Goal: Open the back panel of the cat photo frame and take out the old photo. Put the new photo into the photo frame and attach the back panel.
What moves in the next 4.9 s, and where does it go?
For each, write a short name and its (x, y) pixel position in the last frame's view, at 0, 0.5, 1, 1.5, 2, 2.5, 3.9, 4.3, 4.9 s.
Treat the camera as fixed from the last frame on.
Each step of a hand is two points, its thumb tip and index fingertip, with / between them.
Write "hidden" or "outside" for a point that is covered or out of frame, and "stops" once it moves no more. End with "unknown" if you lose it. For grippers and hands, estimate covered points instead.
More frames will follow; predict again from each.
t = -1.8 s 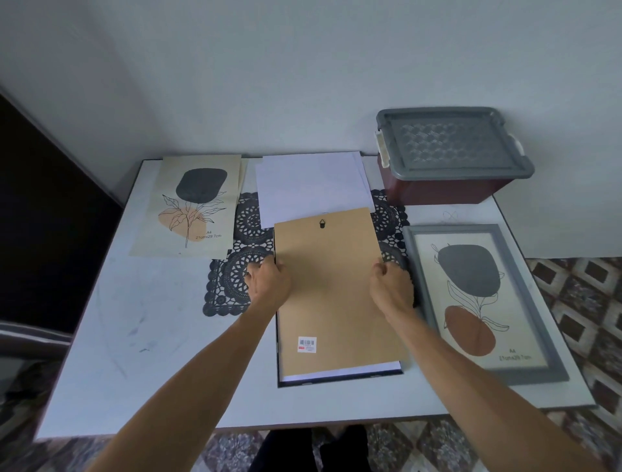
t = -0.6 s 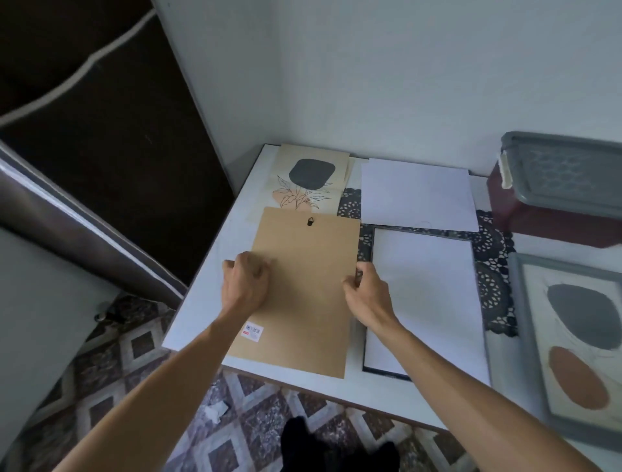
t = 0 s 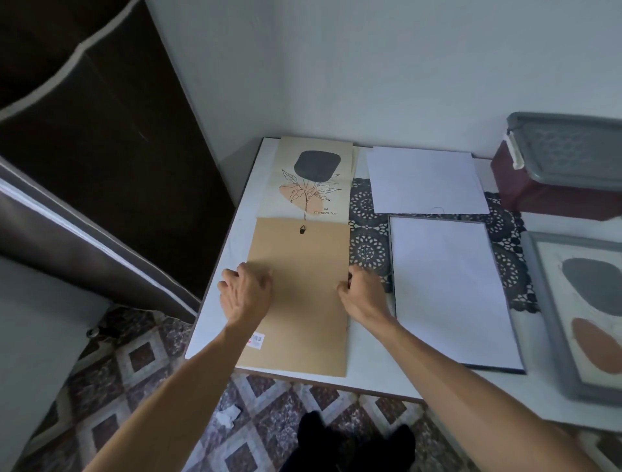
old photo with white back: (449, 289) (449, 289) (449, 289) (450, 289) (462, 286) (493, 224) (423, 176) (425, 177) (430, 177)
left hand: (269, 270)/(243, 272) (324, 262)/(318, 252) (424, 277)/(417, 262) (424, 277)/(415, 264) (425, 277)/(416, 264) (425, 226)/(425, 271) (378, 171)/(378, 158) (396, 182)/(393, 175) (310, 189)/(311, 187)
right hand: (342, 282)/(349, 284) (379, 271)/(377, 274) (468, 278)/(490, 262) (473, 289)/(486, 275) (490, 263)/(502, 273) (517, 197)/(501, 191) (460, 187)/(460, 200) (451, 199)/(452, 192) (346, 189)/(350, 183)

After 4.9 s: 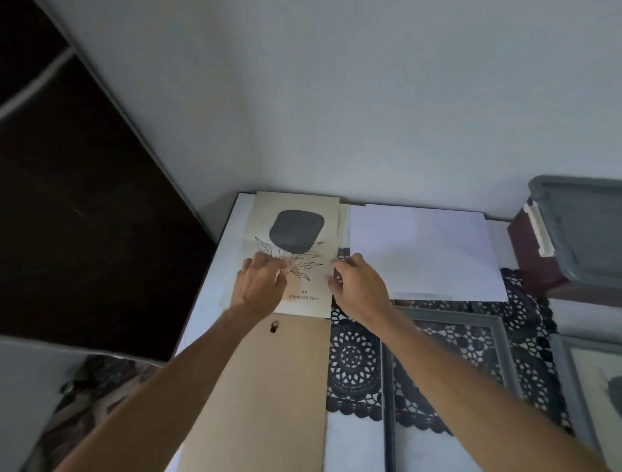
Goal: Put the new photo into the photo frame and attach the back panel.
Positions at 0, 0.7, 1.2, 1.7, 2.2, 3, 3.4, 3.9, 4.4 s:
beige botanical art print: (291, 253) (284, 252) (328, 234) (441, 317) (452, 427) (447, 423) (452, 419) stops
left hand: (280, 273)/(284, 267) (279, 287)/(276, 272) (332, 211)/(333, 237) (418, 300)/(427, 293) (406, 403)/(394, 414) (405, 405)/(388, 386) (402, 402)/(395, 381) (395, 398)/(391, 370) (392, 394)/(386, 368)
right hand: (325, 275)/(331, 263) (304, 279)/(322, 259) (331, 250)/(317, 244) (503, 295)/(499, 277) (519, 418)/(517, 402) (522, 425)/(511, 397) (528, 420)/(517, 392) (518, 417)/(515, 388) (510, 410)/(515, 384)

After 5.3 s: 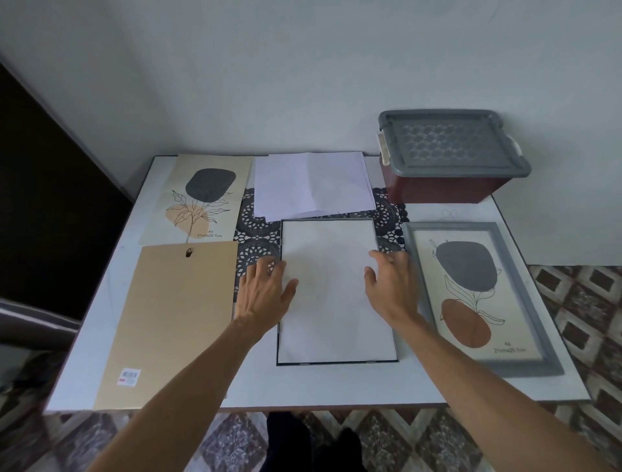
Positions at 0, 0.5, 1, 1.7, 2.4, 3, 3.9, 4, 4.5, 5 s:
brown frame back panel: (175, 319) (175, 319) (174, 323) (193, 310) (332, 294) (332, 293) (334, 293) (334, 294) (335, 300) (332, 299)
left hand: (293, 283)/(280, 267) (220, 301)/(215, 292) (123, 322)/(123, 316) (132, 292)/(135, 289) (274, 275)/(275, 262) (275, 274)/(277, 264) (283, 267)/(280, 273) (284, 262)/(280, 269) (286, 254)/(288, 271) (278, 253)/(277, 267)
right hand: (370, 270)/(373, 256) (263, 287)/(259, 283) (210, 305)/(231, 290) (247, 281)/(254, 279) (379, 272)/(383, 260) (380, 269)/(379, 266) (376, 264)/(380, 254) (376, 258)/(379, 256) (373, 266)/(376, 275) (369, 252)/(372, 263)

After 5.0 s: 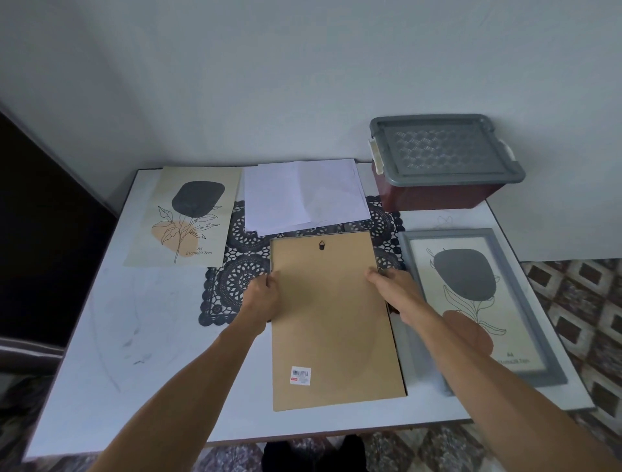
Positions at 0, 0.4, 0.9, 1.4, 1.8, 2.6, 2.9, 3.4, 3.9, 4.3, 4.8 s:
brown frame back panel: (330, 315) (332, 317) (329, 314) (314, 300) (319, 308) (319, 310) (326, 309) (334, 306) (333, 292) (334, 294) (333, 300)
gray photo frame: (331, 313) (333, 316) (329, 313) (315, 300) (320, 308) (320, 310) (326, 309) (334, 306) (333, 292) (334, 293) (333, 299)
left hand: (272, 270)/(272, 284) (274, 269)/(274, 283) (273, 266)/(275, 279) (248, 261)/(252, 271) (255, 266)/(261, 278) (259, 262)/(267, 278) (265, 265)/(274, 285) (288, 297)/(292, 299) (289, 308)/(291, 311) (291, 313)/(293, 319) (290, 326)/(297, 326)
right hand: (366, 265)/(370, 276) (372, 243)/(380, 257) (365, 238)/(370, 253) (352, 272)/(350, 276) (355, 271)/(356, 286) (355, 262)/(356, 270) (359, 285)/(359, 284) (368, 284)/(366, 288) (372, 275)/(371, 277) (366, 305)/(371, 305) (368, 310)/(374, 310)

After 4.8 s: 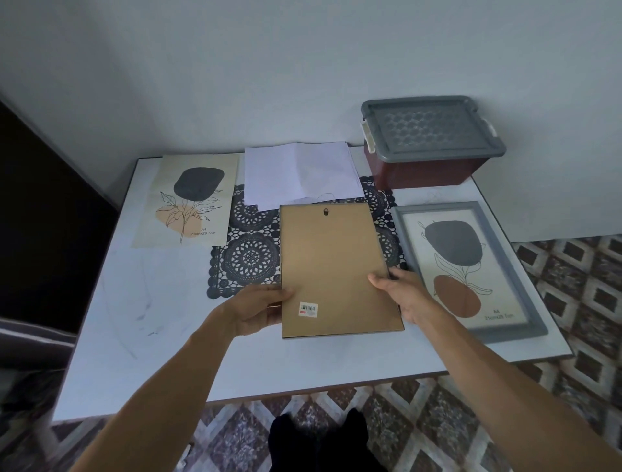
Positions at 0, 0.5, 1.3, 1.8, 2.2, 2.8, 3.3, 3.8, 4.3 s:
brown frame back panel: (333, 268) (331, 266) (326, 271) (322, 263) (320, 267) (318, 268) (321, 271) (321, 279) hidden
gray photo frame: (333, 268) (331, 266) (327, 268) (323, 260) (322, 263) (319, 264) (322, 267) (322, 274) (268, 228)
left hand: (294, 292)/(301, 293) (292, 291)/(295, 292) (314, 320)/(306, 312) (305, 309)/(298, 308) (306, 320)/(297, 313) (306, 316)/(293, 315) (289, 306)/(281, 326) (282, 308)/(259, 315) (286, 222)/(292, 254)
right hand: (366, 276)/(371, 276) (357, 269)/(369, 275) (341, 319)/(367, 288) (345, 305)/(366, 302) (339, 317)/(361, 307) (345, 315)/(359, 312) (353, 311)/(367, 315) (366, 297)/(370, 300) (292, 290)/(276, 260)

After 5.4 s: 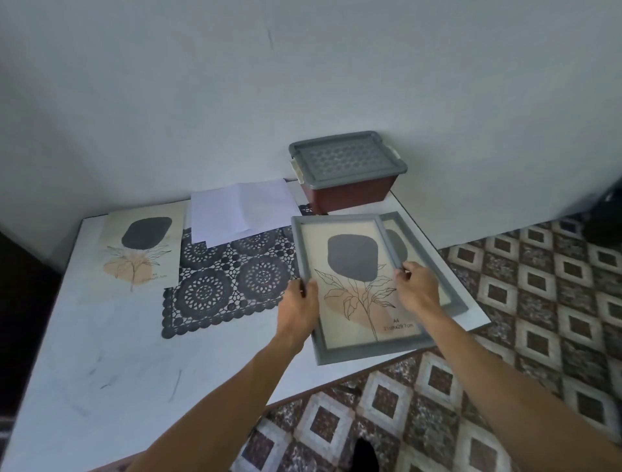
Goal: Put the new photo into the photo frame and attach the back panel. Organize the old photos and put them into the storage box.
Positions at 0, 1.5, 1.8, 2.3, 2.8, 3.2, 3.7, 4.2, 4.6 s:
gray photo frame: (357, 285) (405, 274) stops
beige botanical art print: (357, 285) (400, 270) stops
stack of old photos: (244, 211) (244, 211) (244, 211) (244, 210) (242, 201) (222, 194) (161, 243) (151, 262) (154, 220)
beige botanical art print: (139, 248) (139, 248) (139, 248) (139, 248) (139, 248) (139, 248) (139, 248) (139, 248) (172, 166)
left hand: (310, 280)/(313, 294) (279, 249)/(279, 252) (252, 228)/(249, 219) (254, 231)/(247, 220) (242, 215)/(240, 205) (186, 183)/(187, 195) (122, 219)/(117, 241) (120, 245)/(93, 249) (111, 206)/(107, 217)
right hand: (401, 270)/(398, 269) (305, 229)/(307, 224) (284, 213)/(299, 215) (271, 211)/(292, 214) (250, 189)/(265, 186) (236, 183)/(256, 180) (184, 226)/(187, 226) (163, 239)/(172, 235) (167, 206)/(169, 202)

